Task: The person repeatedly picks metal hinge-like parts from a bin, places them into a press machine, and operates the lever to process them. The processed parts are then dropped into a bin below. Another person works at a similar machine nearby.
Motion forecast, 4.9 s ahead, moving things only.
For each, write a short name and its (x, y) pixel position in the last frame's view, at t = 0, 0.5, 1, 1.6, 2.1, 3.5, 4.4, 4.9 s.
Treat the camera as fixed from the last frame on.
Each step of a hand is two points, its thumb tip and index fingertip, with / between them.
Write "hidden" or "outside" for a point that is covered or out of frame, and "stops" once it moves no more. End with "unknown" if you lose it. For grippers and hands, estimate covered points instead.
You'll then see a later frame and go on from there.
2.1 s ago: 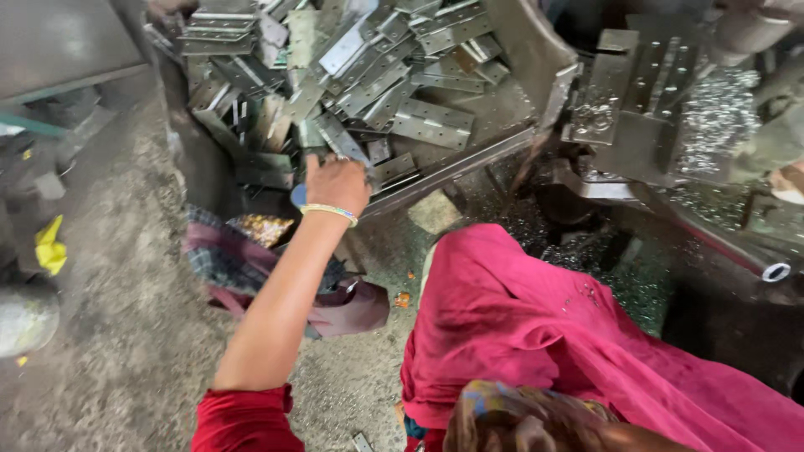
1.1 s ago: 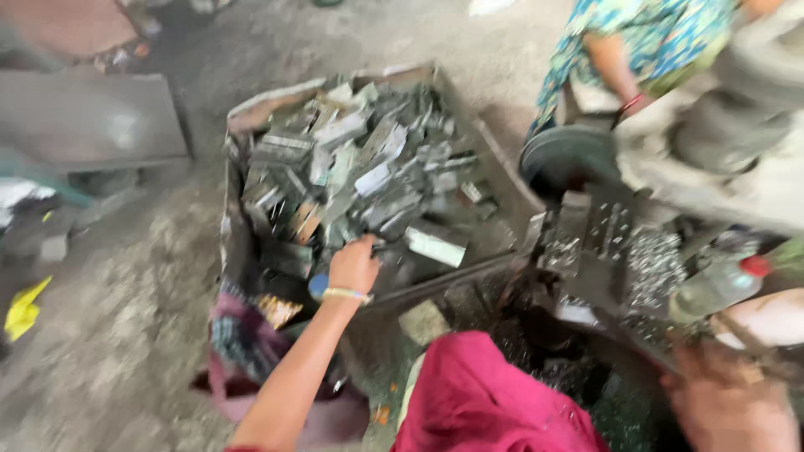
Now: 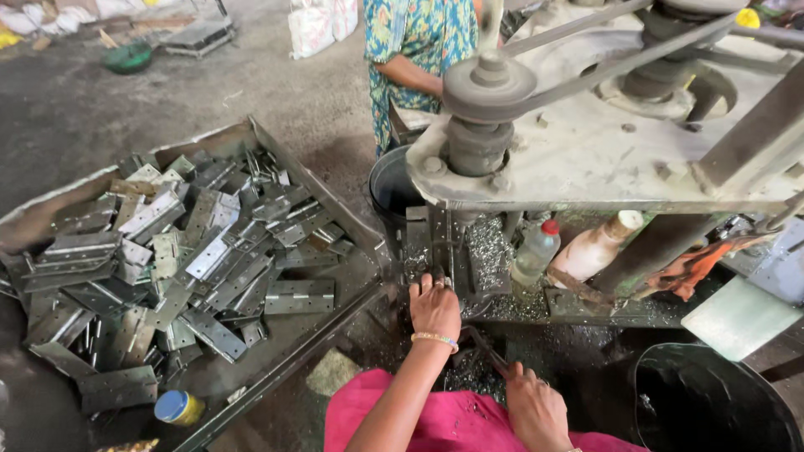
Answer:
bent metal press lever: (490, 354) (491, 363) (487, 359) (486, 357) (488, 349) (483, 339) (489, 353) (491, 349)
steel hinge: (440, 266) (444, 268) (445, 259) (448, 248) (446, 239) (447, 267) (449, 250) (452, 247)
left hand: (447, 302)/(446, 299) (448, 298)/(449, 292) (449, 294)/(449, 292) (446, 278)/(445, 277) (444, 268)/(445, 266) (452, 293)/(450, 293) (452, 282)/(452, 283) (452, 275)/(451, 274)
right hand: (517, 391)/(518, 384) (516, 388)/(521, 393) (513, 393)/(514, 395) (513, 388)/(517, 381) (517, 391)/(523, 386) (496, 374)/(514, 363) (498, 374)/(513, 372) (507, 386)/(519, 379)

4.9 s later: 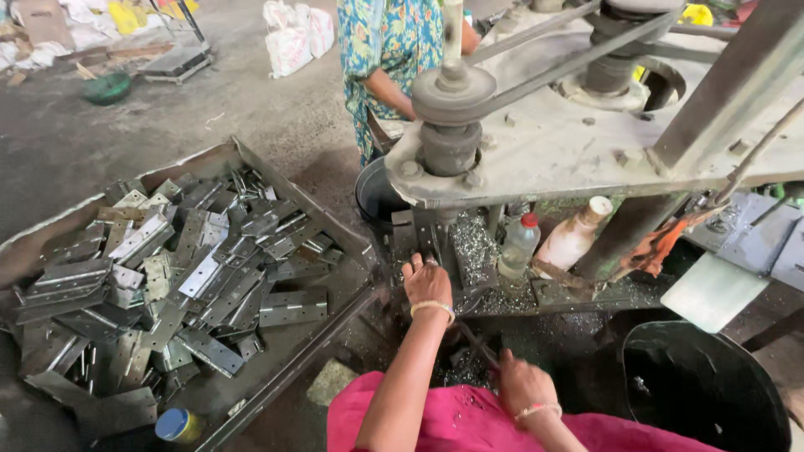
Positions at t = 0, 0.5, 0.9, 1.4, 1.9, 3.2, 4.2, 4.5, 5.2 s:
steel hinge: (293, 306) (293, 306) (293, 306) (293, 306) (286, 305) (431, 264) (429, 237) (433, 232) (440, 260)
left hand: (435, 274)/(435, 274) (427, 270)/(424, 264) (404, 275)/(397, 264) (286, 309)/(289, 285) (278, 333)/(275, 315) (436, 289)/(432, 275) (427, 267)/(424, 249) (440, 262)/(430, 243) (452, 295)/(444, 289)
right hand: (496, 378)/(507, 370) (500, 390)/(505, 381) (494, 389)/(505, 374) (491, 375)/(505, 363) (487, 374)/(500, 357) (499, 389)/(508, 377) (501, 392)/(506, 389) (495, 384)/(506, 376) (499, 364)/(507, 364)

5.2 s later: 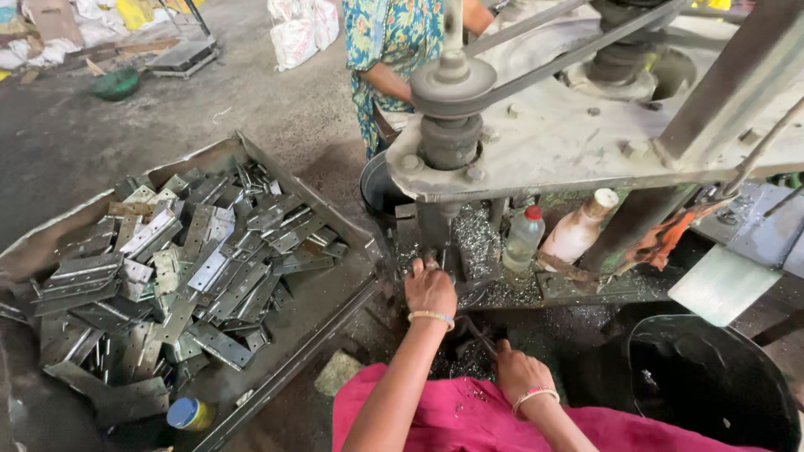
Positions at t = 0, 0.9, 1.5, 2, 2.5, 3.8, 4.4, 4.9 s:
bent metal press lever: (477, 335) (479, 355) (472, 339) (473, 342) (487, 356) (478, 344) (479, 352) (484, 342)
steel hinge: (436, 251) (431, 250) (422, 233) (408, 220) (408, 220) hidden hidden hidden
steel hinge: hidden hidden hidden hidden (293, 223) (430, 249) (427, 252) (431, 234)
left hand: (451, 285)/(442, 280) (436, 279)/(436, 283) (429, 273)/(424, 265) (381, 280)/(368, 274) (309, 249)/(306, 241) (436, 288)/(431, 281) (435, 279)/(432, 268) (433, 267)/(431, 253)
right hand: (498, 354)/(506, 354) (495, 381)/(504, 372) (497, 388)/(505, 374) (492, 380)/(501, 366) (492, 366)/(501, 354) (498, 377)/(505, 361) (496, 381)/(505, 369) (505, 380)/(512, 367)

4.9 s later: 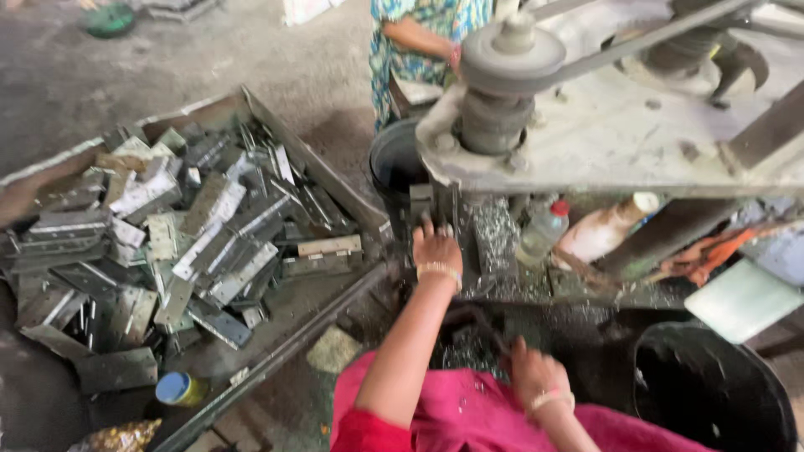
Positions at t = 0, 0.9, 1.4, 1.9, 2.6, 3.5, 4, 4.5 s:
bent metal press lever: (490, 329) (493, 323) (489, 339) (483, 337) (482, 326) (477, 337) (497, 303) (482, 302)
steel hinge: (446, 216) (460, 230) (450, 238) (441, 228) (437, 203) stops
steel hinge: (324, 255) (324, 255) (324, 255) (324, 255) (324, 255) (319, 265) (435, 299) (436, 251)
left hand: (447, 251)/(444, 236) (475, 244)/(471, 236) (460, 270)/(451, 262) (445, 263)/(445, 263) (441, 248)/(436, 241) (315, 286)/(318, 276) (431, 308)/(434, 298) (444, 279)/(443, 270)
right hand: (509, 369)/(517, 356) (509, 349)/(517, 344) (508, 369)/(516, 354) (509, 360)/(513, 360) (508, 364)/(511, 367) (512, 379)/(515, 361) (435, 336)/(448, 301) (508, 314)/(508, 305)

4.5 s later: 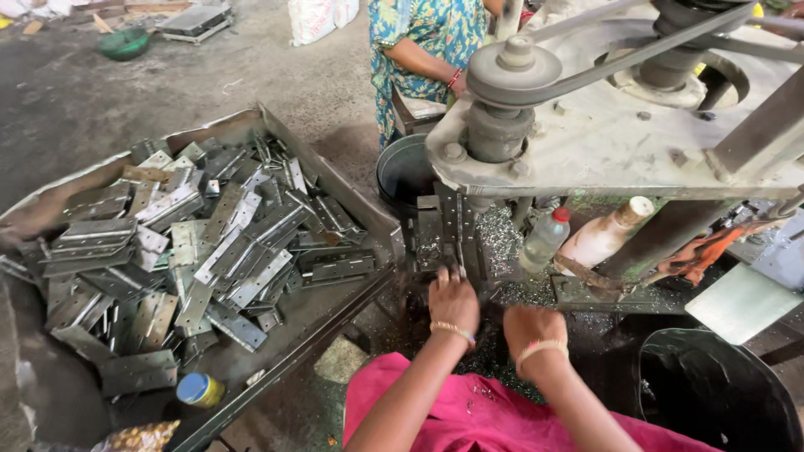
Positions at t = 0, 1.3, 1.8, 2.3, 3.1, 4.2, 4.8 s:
bent metal press lever: (496, 311) (491, 353) (495, 335) (511, 321) (504, 346) (492, 351) (493, 344)
steel hinge: (454, 261) (454, 237) (451, 226) (472, 245) (456, 252) (451, 216) (454, 218)
left hand: (459, 290)/(459, 282) (461, 267)/(458, 260) (461, 271)/(454, 259) (490, 257)/(486, 247) (458, 292)/(457, 285) (459, 265)/(454, 251) (351, 277)/(343, 266)
right hand: (521, 325)/(521, 317) (524, 381)/(525, 367) (522, 367)/(524, 353) (527, 339)/(531, 332) (533, 384)/(533, 368) (527, 384)/(528, 370) (523, 384)/(527, 378)

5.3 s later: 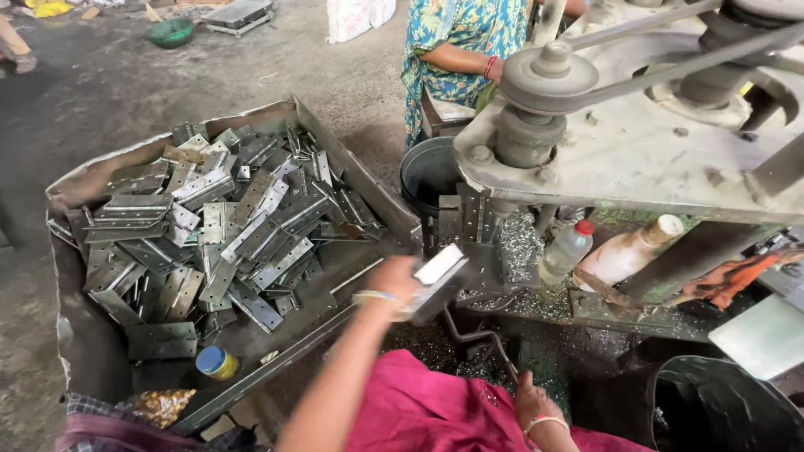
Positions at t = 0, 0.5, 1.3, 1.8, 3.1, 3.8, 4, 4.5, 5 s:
bent metal press lever: (500, 352) (518, 330) (516, 339) (505, 353) (515, 328) (507, 344) (503, 356) (501, 360) (505, 334)
steel hinge: (436, 281) (476, 253) (471, 239) (470, 228) (475, 256) (475, 260) (475, 257) (469, 261) (475, 228)
left hand: (421, 285)/(419, 268) (480, 302)/(477, 290) (472, 284)/(470, 278) (474, 274)/(472, 256) (482, 278)/(478, 268) (474, 298)/(474, 296) (473, 295)/(474, 292) (469, 293)/(469, 292) (475, 274)/(474, 275)
right hand: (530, 387)/(530, 377) (532, 362)/(537, 348) (530, 380)/(534, 371) (535, 389)/(538, 368) (534, 347)/(539, 341) (527, 376)/(531, 380) (519, 388)/(525, 385) (518, 389)/(523, 376) (519, 387)/(527, 376)

